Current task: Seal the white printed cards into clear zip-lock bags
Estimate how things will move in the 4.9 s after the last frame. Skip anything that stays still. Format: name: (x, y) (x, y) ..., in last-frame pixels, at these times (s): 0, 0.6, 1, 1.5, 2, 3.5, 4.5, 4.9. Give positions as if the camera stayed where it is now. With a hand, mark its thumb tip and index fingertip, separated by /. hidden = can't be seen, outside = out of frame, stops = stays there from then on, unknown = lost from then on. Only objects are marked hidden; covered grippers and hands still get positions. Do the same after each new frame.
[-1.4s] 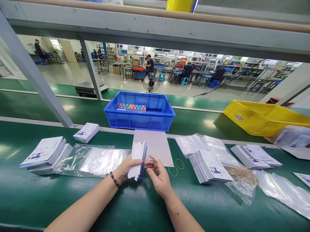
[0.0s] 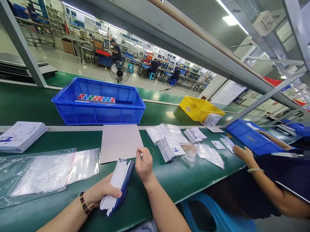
stack of white and blue printed cards: (118, 186) (116, 195) (132, 187) (126, 180) (109, 153) (106, 155) (107, 160) (105, 160)
white rubber band: (141, 156) (147, 145) stops
left hand: (121, 193)/(129, 172) (113, 216)/(133, 181) (120, 209)/(134, 166) (96, 173)/(111, 163) (90, 154)/(107, 146) (93, 151)/(104, 147) (101, 156)/(109, 151) (100, 154)/(108, 150)
right hand: (139, 152)/(135, 150) (146, 141)/(143, 139) (146, 161)/(138, 164) (135, 177)/(136, 158) (125, 142)/(121, 139) (111, 168)/(104, 164) (109, 173)/(105, 162) (112, 176)/(104, 163)

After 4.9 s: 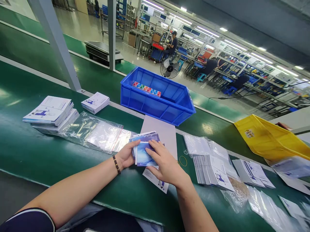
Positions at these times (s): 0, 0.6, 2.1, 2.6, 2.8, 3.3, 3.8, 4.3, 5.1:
stack of white and blue printed cards: (145, 148) (142, 138) (145, 144) (145, 142) (144, 143) (145, 144) (146, 148) (146, 144) (145, 144)
left hand: (142, 140)/(148, 140) (136, 136)/(139, 131) (141, 141)/(145, 137) (141, 141)/(144, 135) (135, 134)/(143, 133) (139, 136)/(146, 135) (142, 143)/(147, 141) (138, 136)/(143, 135) (139, 137)/(145, 135)
right hand: (148, 166)/(145, 150) (162, 161)/(158, 157) (165, 163)/(156, 158) (157, 150)/(153, 157) (174, 149)/(172, 148) (157, 160)/(151, 156) (153, 162)/(146, 158) (171, 163)/(162, 159) (166, 159)/(160, 157)

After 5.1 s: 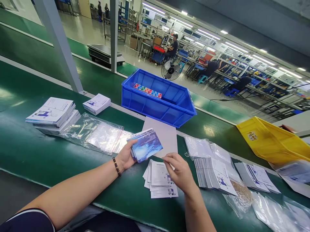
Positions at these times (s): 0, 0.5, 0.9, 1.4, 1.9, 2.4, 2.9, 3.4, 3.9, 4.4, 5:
left hand: (140, 138)/(145, 137) (140, 141)/(144, 140) (140, 141)/(143, 138) (138, 136)/(145, 135) (138, 136)/(146, 138) (140, 141)/(146, 140) (138, 136)/(145, 137) (140, 140)/(145, 140) (141, 142)/(144, 139) (141, 138)/(147, 139) (143, 144)/(150, 144)
right hand: (167, 161)/(161, 159) (169, 167)/(163, 163) (159, 156)/(155, 161) (175, 159)/(169, 159) (166, 167)/(160, 162) (158, 153)/(154, 162) (170, 156)/(166, 156) (158, 167)/(150, 162) (156, 154)/(153, 161) (174, 159)/(168, 160) (156, 163)/(148, 160)

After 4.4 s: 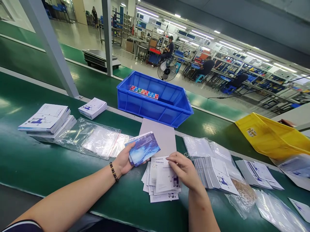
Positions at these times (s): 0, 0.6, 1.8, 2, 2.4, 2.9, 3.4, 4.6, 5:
left hand: (138, 141)/(144, 141) (140, 146)/(147, 146) (136, 139)/(145, 141) (140, 143)/(145, 142) (137, 141)/(144, 142) (141, 148)/(144, 143) (137, 139)/(147, 142) (137, 140)/(146, 142) (141, 148)/(144, 144)
right hand: (171, 160)/(166, 161) (153, 166)/(146, 163) (174, 158)/(168, 157) (161, 164)/(155, 161) (171, 171)/(167, 164) (156, 156)/(156, 167) (164, 165)/(159, 163) (178, 156)/(174, 154) (156, 166)/(148, 162)

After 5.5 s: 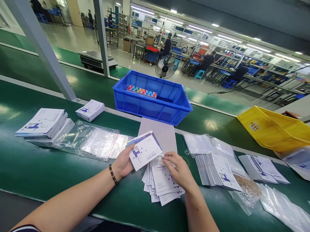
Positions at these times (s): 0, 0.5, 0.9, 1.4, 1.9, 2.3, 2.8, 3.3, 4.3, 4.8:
stack of white and blue printed cards: (144, 150) (144, 149) (143, 151) (145, 151) (144, 150) (145, 152) (145, 150) (166, 180) (123, 209) (127, 202)
left hand: (136, 143)/(143, 141) (135, 141)/(144, 143) (139, 147)/(144, 144) (137, 143)/(143, 142) (134, 140)/(146, 144) (139, 149)/(144, 147) (134, 141)/(147, 145) (143, 151)/(150, 154) unknown

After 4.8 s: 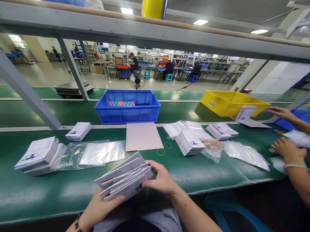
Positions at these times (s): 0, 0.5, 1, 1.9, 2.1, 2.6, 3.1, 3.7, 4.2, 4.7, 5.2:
stack of white and blue printed cards: (124, 178) (144, 175) (143, 171) (143, 171) (141, 166) (142, 133) (141, 132) stops
stack of white printed cards: (78, 131) (78, 131) (78, 131) (78, 131) (78, 131) (78, 131) (83, 128) (131, 156) (135, 145) (130, 145) (133, 151)
white rubber band: hidden hidden hidden hidden hidden hidden hidden hidden hidden (137, 148) (163, 135)
left hand: (125, 193)/(124, 181) (138, 167)/(136, 167) (135, 164)/(133, 158) (135, 179)/(130, 158) (134, 171)/(132, 152) (97, 128)/(81, 117) (90, 132)/(77, 120) (129, 170)/(128, 137) (129, 146)/(134, 142) (126, 148)/(125, 140) (124, 151)/(133, 147)
right hand: (141, 187)/(140, 164) (153, 169)/(152, 164) (153, 165)/(150, 158) (150, 177)/(151, 159) (147, 168)/(148, 155) (144, 130)/(145, 129) (145, 128)/(147, 127) (133, 152)/(130, 148) (147, 134)/(147, 132) (140, 148)/(138, 150) (169, 134)/(167, 135)

